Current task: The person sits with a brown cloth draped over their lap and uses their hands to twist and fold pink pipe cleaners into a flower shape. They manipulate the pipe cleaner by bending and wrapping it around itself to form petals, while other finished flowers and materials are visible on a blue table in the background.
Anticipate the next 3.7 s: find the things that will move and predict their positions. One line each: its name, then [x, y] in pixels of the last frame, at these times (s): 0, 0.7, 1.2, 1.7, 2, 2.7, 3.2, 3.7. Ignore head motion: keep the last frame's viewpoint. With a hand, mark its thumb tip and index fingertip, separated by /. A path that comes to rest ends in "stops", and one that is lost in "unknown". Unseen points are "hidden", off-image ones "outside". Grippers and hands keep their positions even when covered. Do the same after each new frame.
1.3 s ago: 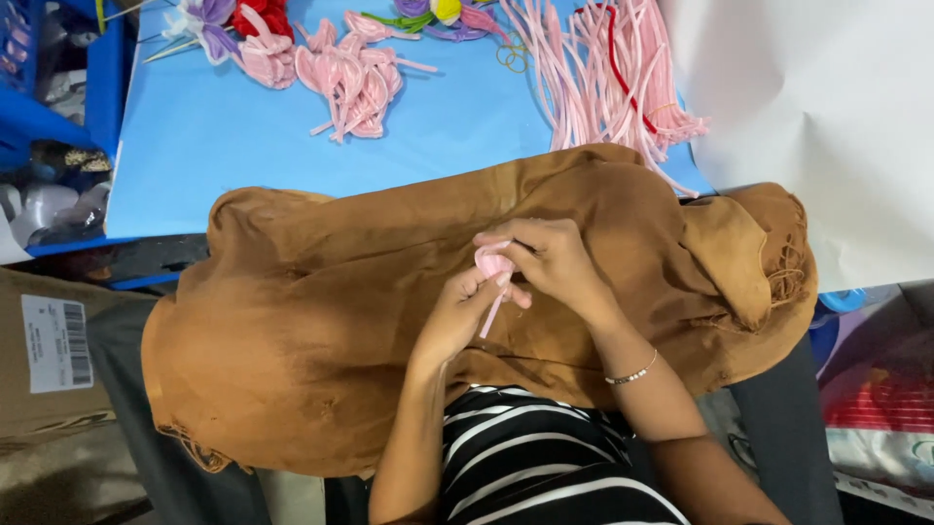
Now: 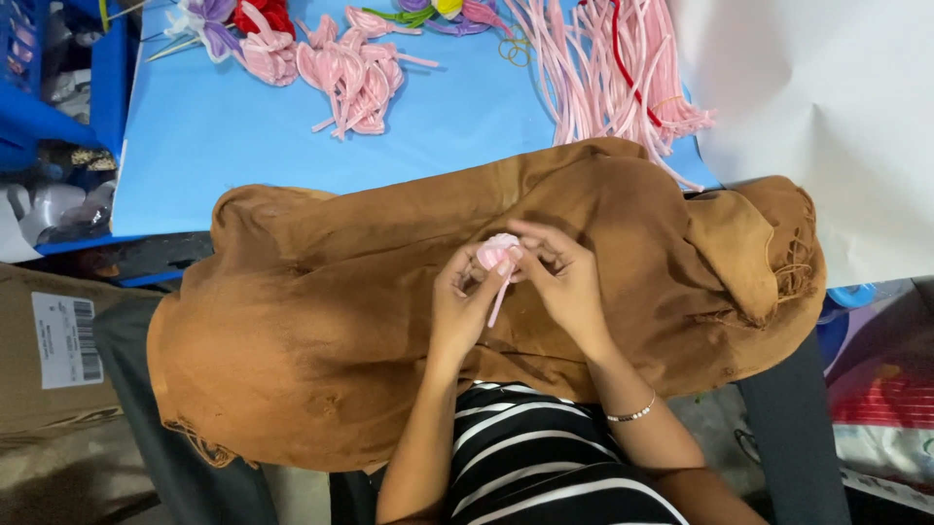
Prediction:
pink pipe cleaner petal: [501, 260] [483, 249] [505, 267] [501, 268] [502, 274] [470, 241] [476, 242] [426, 178]
left hand: [507, 262]/[500, 245] [489, 258]/[474, 237] [497, 261]/[501, 226] [515, 276]/[508, 239] [519, 277]/[521, 266] [482, 251]/[489, 229] [486, 256]/[495, 234] [437, 189]/[444, 179]
right hand: [514, 249]/[512, 230] [505, 293]/[499, 280] [516, 260]/[515, 242] [518, 246]/[509, 247] [515, 256]/[508, 253] [496, 273]/[515, 256] [491, 286]/[490, 271] [496, 306]/[488, 275]

